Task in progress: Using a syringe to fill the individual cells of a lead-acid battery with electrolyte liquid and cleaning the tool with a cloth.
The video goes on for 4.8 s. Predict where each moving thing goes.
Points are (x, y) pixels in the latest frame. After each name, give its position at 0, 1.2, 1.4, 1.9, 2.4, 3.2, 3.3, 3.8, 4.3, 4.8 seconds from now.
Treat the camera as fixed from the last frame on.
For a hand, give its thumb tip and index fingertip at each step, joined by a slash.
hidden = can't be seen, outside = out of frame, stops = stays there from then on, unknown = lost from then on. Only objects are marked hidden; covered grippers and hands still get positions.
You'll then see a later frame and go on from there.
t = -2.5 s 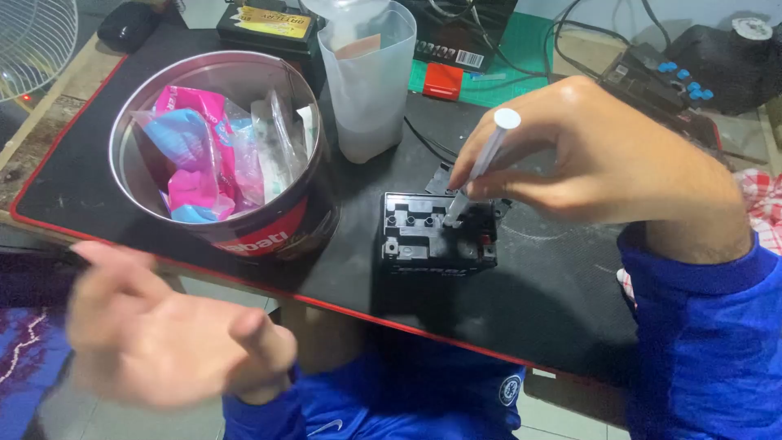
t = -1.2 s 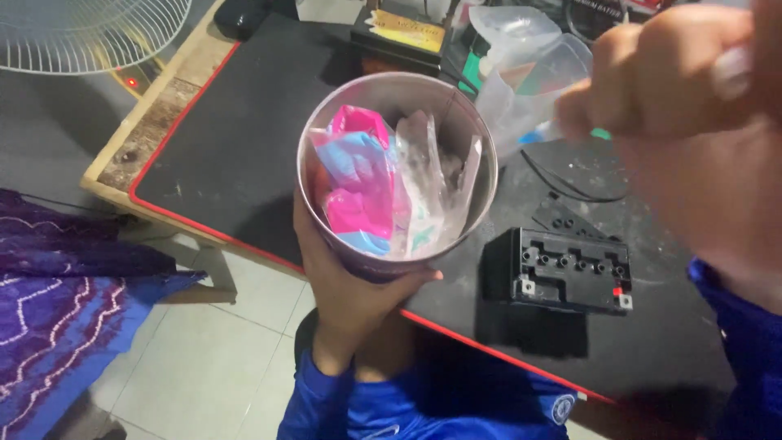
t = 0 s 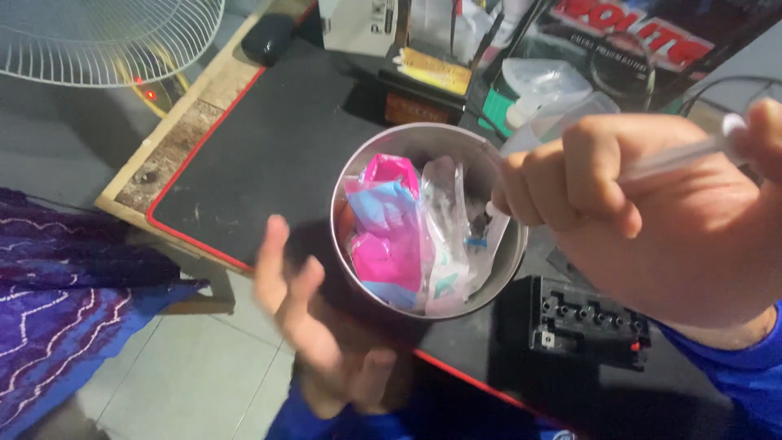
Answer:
larger clear plastic syringe: (629, 169) outside outside (650, 317) (681, 346) stops
needle with blue hub: (475, 242) (564, 238) (578, 237) outside outside outside outside outside outside outside
left hand: (376, 349)/(307, 262) (479, 236)/(466, 221) (535, 238)/(512, 224) outside outside outside outside outside outside outside
right hand: (749, 112)/(627, 227) outside outside (652, 375)/(666, 358) outside outside outside outside outside outside

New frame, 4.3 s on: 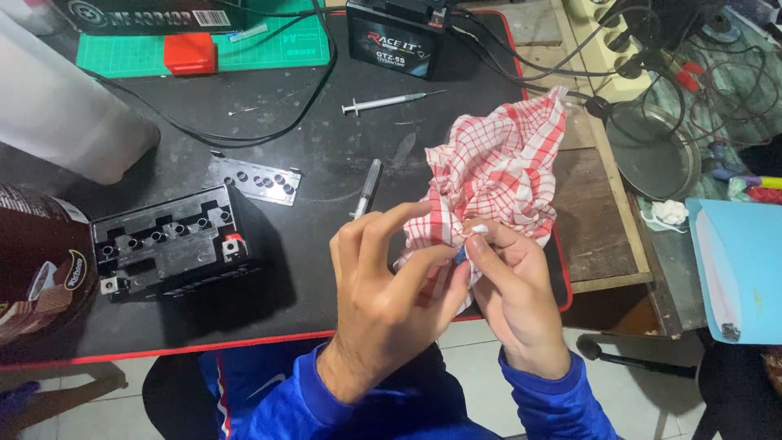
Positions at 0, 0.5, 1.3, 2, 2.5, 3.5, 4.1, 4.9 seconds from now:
needle with blue hub: (461, 255) (461, 259) (461, 257) (505, 243) (500, 246) hidden hidden hidden
red and white checkered cloth: (491, 183) (492, 184) (493, 196) (494, 207) (501, 205) (493, 218) (512, 212) (510, 208)
left hand: (465, 254)/(446, 259) (456, 257)/(449, 267) (450, 257)/(449, 271) (426, 263)/(428, 258) (456, 262)/(462, 246) (437, 254)/(440, 241) (448, 255)/(449, 237) (437, 262)/(438, 256)
right hand: (471, 241)/(465, 235) (480, 234)/(468, 224) (472, 272)/(477, 230) (482, 257)/(482, 258) (469, 259)/(473, 263) (504, 345)/(500, 319) (427, 395)/(431, 403) (490, 293)/(486, 266)

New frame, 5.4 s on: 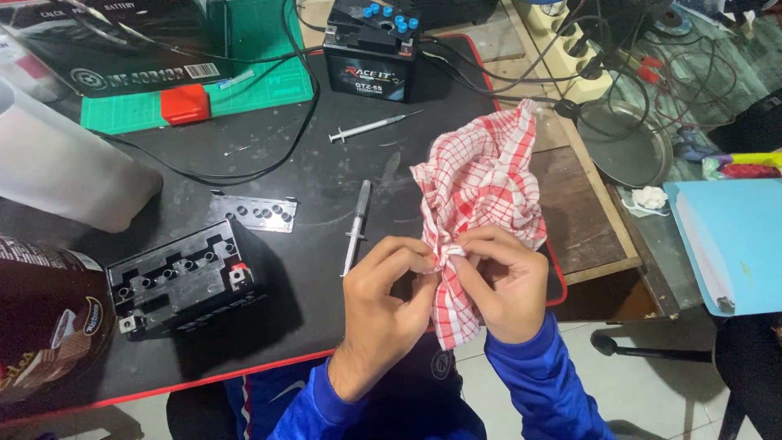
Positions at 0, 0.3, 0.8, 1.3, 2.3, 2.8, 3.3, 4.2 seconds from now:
left hand: (430, 269)/(427, 276) (436, 267)/(436, 266) (444, 262)/(439, 255) (436, 261)/(437, 259) (425, 256)/(430, 241) (431, 272)/(427, 245) (441, 260)/(439, 251) (406, 267)/(413, 241)
right hand: (452, 257)/(451, 253) (456, 254)/(455, 248) (459, 253)/(460, 251) (454, 258)/(455, 254) (464, 248)/(458, 247) (474, 242)/(471, 234) (468, 248)/(461, 241) (464, 254)/(466, 238)

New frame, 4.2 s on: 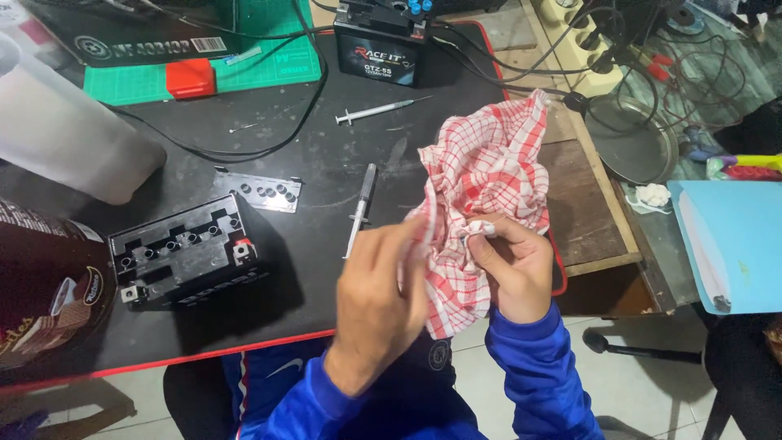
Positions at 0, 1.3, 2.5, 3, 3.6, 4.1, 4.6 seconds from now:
larger clear plastic syringe: (360, 210) (438, 265) (434, 258) (436, 255) (437, 261) (443, 263) (460, 293)
needle with blue hub: hidden (482, 238) (475, 239) (474, 234) (479, 238) (483, 240) (498, 232)
left hand: (414, 248)/(422, 221) (389, 289)/(429, 282) (435, 270)/(434, 256) (437, 267)/(436, 254) (434, 270)/(436, 257) (440, 275)/(445, 259) (455, 343)/(470, 297)
right hand: (469, 240)/(472, 224) (494, 235)/(484, 220) (486, 237)/(479, 218) (486, 233)/(485, 215) (488, 241)/(473, 225) (497, 239)/(469, 228) (510, 221)/(484, 222)

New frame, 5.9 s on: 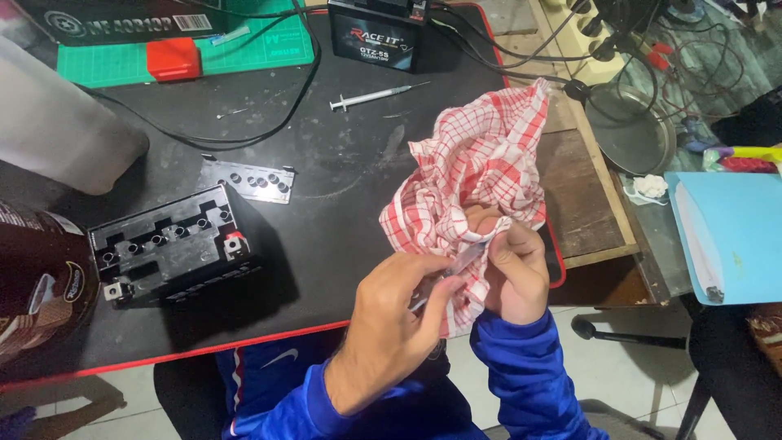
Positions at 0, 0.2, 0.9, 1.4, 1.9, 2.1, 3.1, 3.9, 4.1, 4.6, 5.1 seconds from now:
larger clear plastic syringe: (445, 276) (443, 273) (448, 273) (439, 273) (438, 272) (437, 273) (437, 271) (437, 265) stops
needle with blue hub: (486, 241) (486, 240) (486, 236) (473, 234) (471, 236) (472, 238) (469, 237) (470, 247) (470, 249) (461, 242) (460, 245)
left hand: (455, 280)/(451, 267) (454, 275)/(458, 269) (453, 279)/(444, 260) (437, 280)/(442, 259) (437, 278)/(442, 260) (439, 278)/(444, 261) (445, 281)/(442, 261) (433, 272)/(436, 260) (435, 275)/(441, 266) (440, 269)/(435, 261) (440, 272)/(433, 255)
right hand: (498, 237)/(478, 240) (498, 242)/(481, 243) (509, 232)/(486, 187) (489, 232)/(478, 214) (482, 232)/(458, 228) (485, 233)/(463, 232) (481, 230)/(460, 225) (482, 238)/(465, 247) (480, 240)/(467, 254) (477, 236)/(456, 233) (478, 237)/(452, 236)

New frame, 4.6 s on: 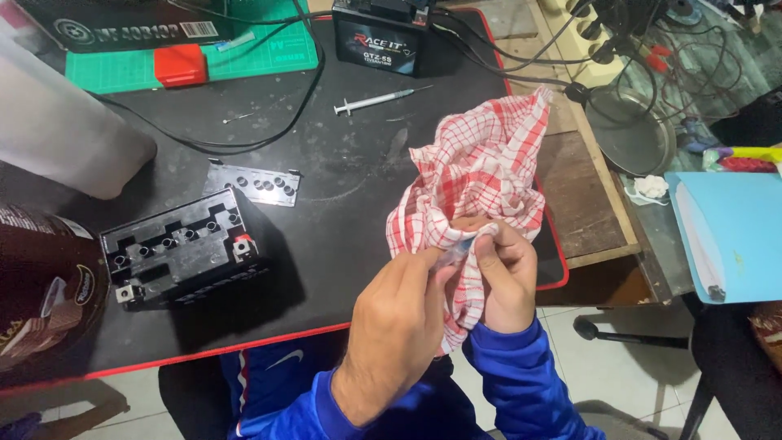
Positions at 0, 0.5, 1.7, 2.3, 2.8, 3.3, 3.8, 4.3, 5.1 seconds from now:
larger clear plastic syringe: (442, 260) (442, 264) (441, 266) (442, 272) (442, 269) (439, 276) stops
needle with blue hub: (466, 244) (465, 247) (466, 248) (468, 249) (470, 250) (465, 262) (473, 265) (471, 262) (464, 261)
left hand: (445, 271)/(440, 263) (445, 274)/(439, 257) (446, 273)/(439, 260) (441, 281)/(442, 283) (445, 278)/(446, 263) (437, 284)/(444, 282) (446, 289)/(451, 282) (446, 290)/(449, 274) (442, 289)/(444, 271)
right hand: (481, 238)/(460, 236) (482, 239)/(456, 238) (483, 238)/(467, 250) (479, 253)/(469, 264) (488, 247)/(470, 246) (476, 254)/(469, 267) (493, 260)/(480, 261) (488, 257)/(475, 253) (481, 258)/(495, 218)

